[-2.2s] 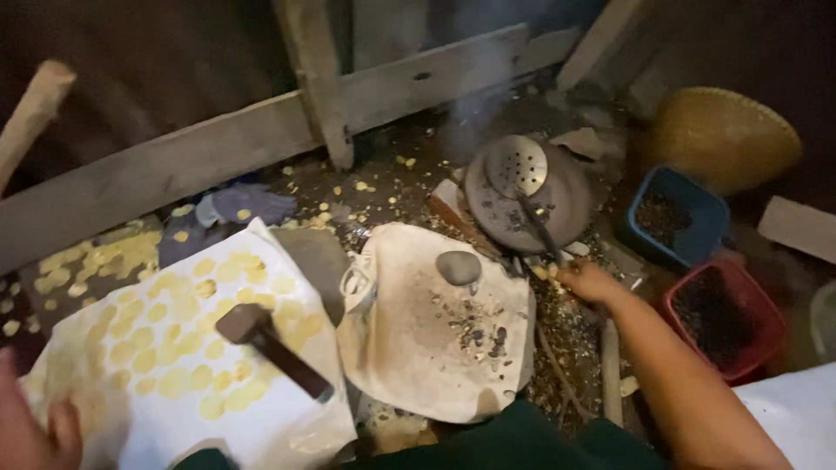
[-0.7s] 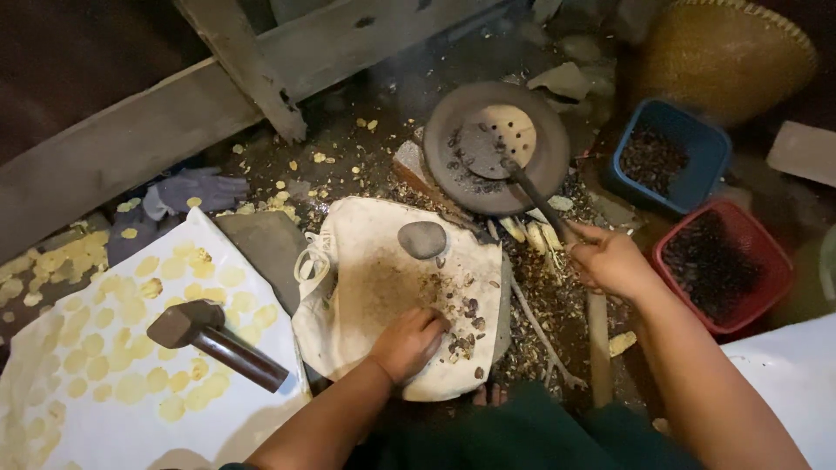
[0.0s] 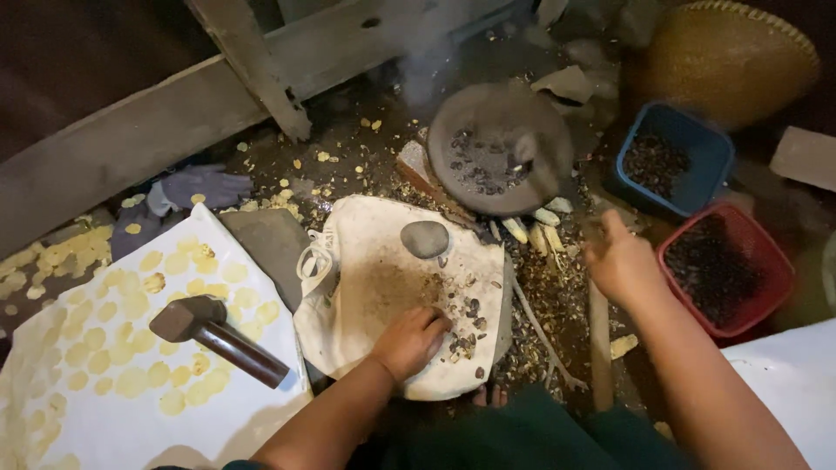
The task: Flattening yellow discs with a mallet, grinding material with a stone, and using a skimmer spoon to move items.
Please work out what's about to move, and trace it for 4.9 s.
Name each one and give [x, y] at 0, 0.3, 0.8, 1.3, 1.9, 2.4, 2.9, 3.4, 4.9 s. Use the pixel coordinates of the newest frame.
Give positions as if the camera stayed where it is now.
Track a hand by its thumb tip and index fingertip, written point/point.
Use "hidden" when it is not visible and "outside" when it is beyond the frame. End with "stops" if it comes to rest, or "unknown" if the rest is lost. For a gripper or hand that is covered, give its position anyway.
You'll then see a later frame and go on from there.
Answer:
perforated metal skimmer spoon: [546, 167] [550, 168] [545, 168] [506, 189] [549, 143] [530, 159] [519, 180] [522, 166] [499, 186]
right hand: [583, 250]/[596, 217] [595, 240]/[598, 220] [572, 247]/[578, 226] [564, 246]/[569, 234] [577, 235]/[586, 218] [572, 252]/[577, 234] [576, 250]/[579, 234] [576, 252]/[580, 234] [585, 248]/[576, 228]

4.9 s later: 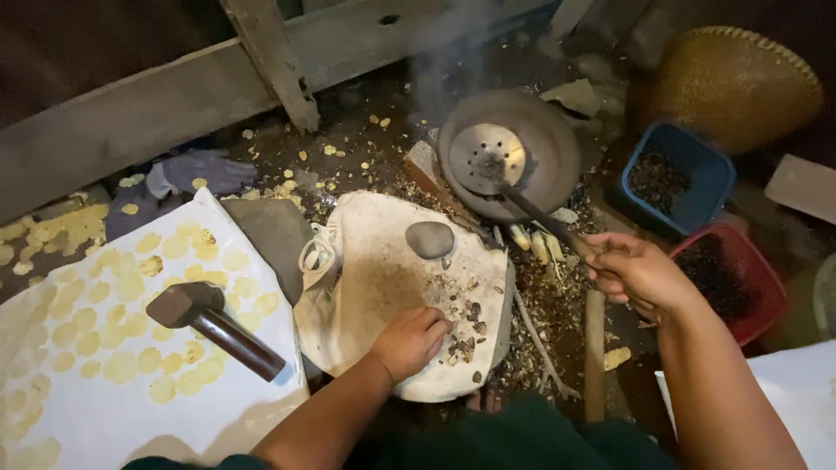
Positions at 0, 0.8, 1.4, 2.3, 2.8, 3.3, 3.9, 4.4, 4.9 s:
perforated metal skimmer spoon: [511, 192] [522, 183] [522, 182] [457, 262] [516, 164] [504, 165] stops
rounded gray stone: [430, 240] [430, 240] [430, 240] [430, 240] [430, 240] [447, 260] [434, 280] [408, 292] [424, 285]
handful of roasted seed kernels: [489, 164] [497, 162] [498, 161] [433, 251] [401, 295] [417, 293] [393, 294] hidden hidden
left hand: [446, 335]/[449, 327] [445, 335]/[446, 328] [444, 335]/[447, 329] [433, 302]/[375, 254] [412, 300]/[411, 292] [426, 303]/[424, 289] [405, 296]/[401, 288] [401, 300]/[396, 280] [405, 294]/[401, 287]
right hand: [593, 259]/[584, 239] [592, 262]/[586, 243] [591, 263]/[587, 242] [587, 359]/[565, 322] [525, 244]/[532, 220] [446, 275]/[444, 245] [430, 291]/[439, 268] [414, 310]/[413, 280] [427, 306]/[431, 280]

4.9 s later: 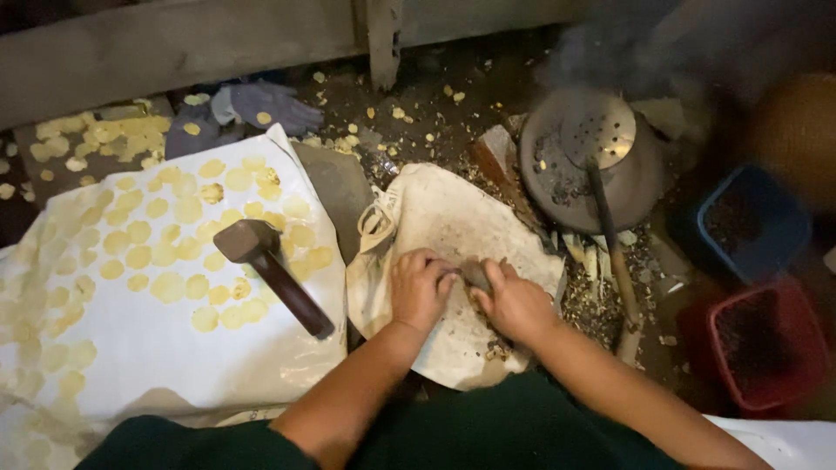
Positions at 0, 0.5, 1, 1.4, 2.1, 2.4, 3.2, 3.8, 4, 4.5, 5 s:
rounded gray stone: [477, 275] [472, 267] [477, 268] [471, 263] [450, 280] [470, 269] [470, 268] [470, 254] [450, 266] [459, 258] [437, 261]
handful of roasted seed kernels: hidden hidden [455, 275] [449, 275] [437, 276] [432, 276] [442, 268] [459, 292] stops
left hand: [451, 279]/[450, 271] [434, 282]/[440, 267] [456, 282]/[448, 268] [432, 281]/[439, 265] [427, 282]/[425, 261] [427, 281]/[433, 267] [442, 270]/[440, 264] [421, 277]/[427, 263] [420, 277]/[426, 264] [428, 285]/[420, 268] [410, 292]/[407, 285]
right hand: [477, 297]/[484, 271] [472, 286]/[474, 256] [476, 287]/[479, 256] [465, 277]/[476, 253] [456, 303]/[450, 273] [463, 281]/[473, 257] [469, 283]/[482, 260] [469, 274]/[473, 242] [451, 283]/[452, 251] [462, 278]/[467, 252] [441, 281]/[440, 255]

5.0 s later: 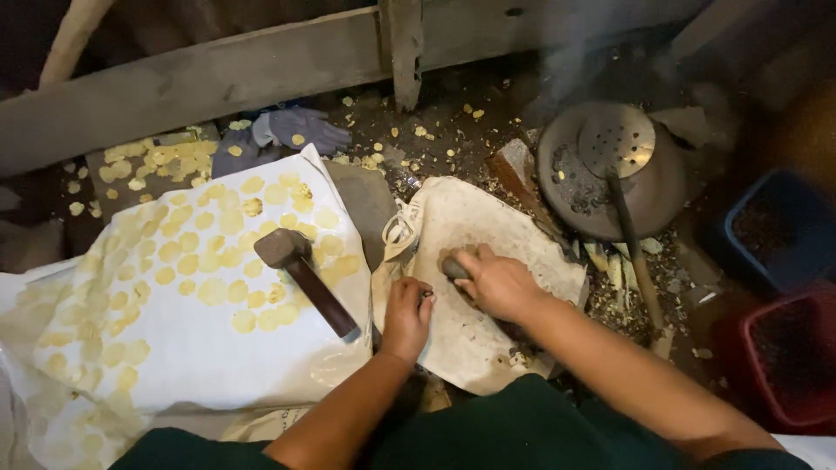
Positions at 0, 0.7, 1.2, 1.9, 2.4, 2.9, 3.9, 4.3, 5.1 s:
rounded gray stone: [457, 266] [468, 265] [462, 257] [477, 251] [501, 240] stops
handful of roasted seed kernels: [478, 292] [478, 292] [478, 292] [478, 292] [478, 292] [478, 292] [491, 287] [472, 287] [458, 277]
left hand: [432, 297]/[429, 291] [440, 273]/[438, 269] [463, 292]/[435, 258] [470, 303]/[442, 262] [472, 303]/[443, 261] [469, 302]/[445, 260] [450, 279]/[456, 270] [450, 271]/[456, 271] [448, 258]/[462, 261]
right hand: [461, 285]/[460, 260] [471, 283]/[472, 258] [464, 275]/[465, 250] [483, 262]/[480, 239] [481, 294]/[479, 288] [495, 318]/[496, 308] [504, 305]/[496, 298] [487, 312]/[488, 303] [487, 284]/[490, 254]

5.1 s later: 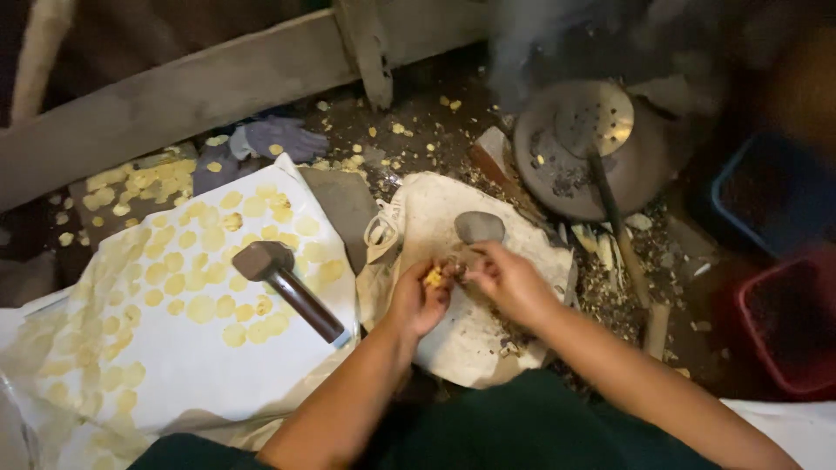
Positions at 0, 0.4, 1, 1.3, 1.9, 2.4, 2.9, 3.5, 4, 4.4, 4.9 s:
square-headed mallet with dark handle: [283, 283] [283, 283] [289, 273] [253, 284] [236, 327] [197, 320] [213, 323] [208, 332] [188, 330] [103, 307] [149, 325]
handful of roasted seed kernels: [438, 275] [163, 219] [177, 295] [182, 324] [170, 342] [160, 359] hidden hidden hidden hidden hidden
left hand: [433, 255]/[447, 257] [169, 185]/[187, 198] [185, 322]/[183, 313] [186, 324]/[176, 322] [205, 333]/[204, 333] [175, 358]/[156, 343] [169, 350]/[166, 344] [162, 352]/[162, 342] [168, 348]/[158, 345] [177, 324]/[171, 322] [143, 354]/[132, 342]
right hand: [471, 278]/[472, 249] [441, 245]/[434, 234] [295, 283]/[320, 264] [268, 300]/[289, 283] [254, 342]/[266, 320] [218, 337]/[243, 321] [232, 339]/[255, 317] [232, 339]/[253, 319] [206, 341]/[228, 313] [137, 316]/[156, 303] [172, 335]/[198, 319]

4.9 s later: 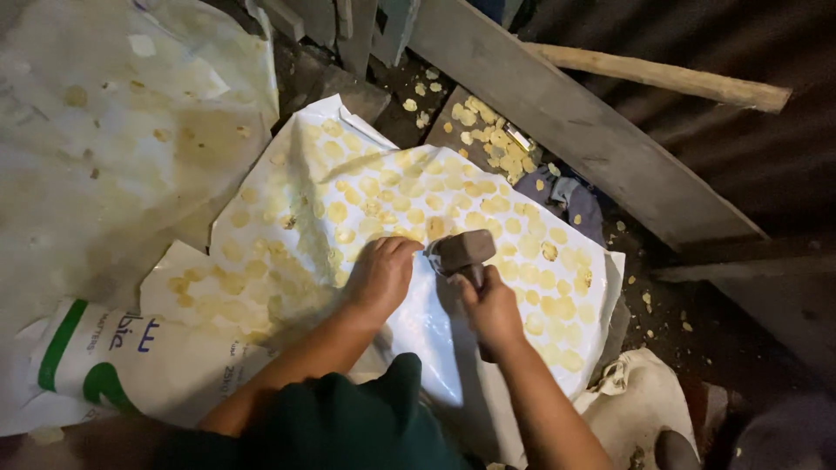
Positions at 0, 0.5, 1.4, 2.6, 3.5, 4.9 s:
square-headed mallet with dark handle: [469, 265] [446, 262] [484, 251] [491, 269] [429, 295] [410, 295]
left hand: [413, 259]/[422, 245] [392, 239]/[401, 235] [428, 279]/[425, 273] [413, 285]/[416, 258] [377, 278]/[373, 272] [367, 221]/[383, 205]
right hand: [457, 280]/[476, 287] [443, 279]/[464, 284] [470, 269]/[487, 281] [476, 292]/[491, 302] [427, 315]/[451, 302] [410, 324]/[430, 314]

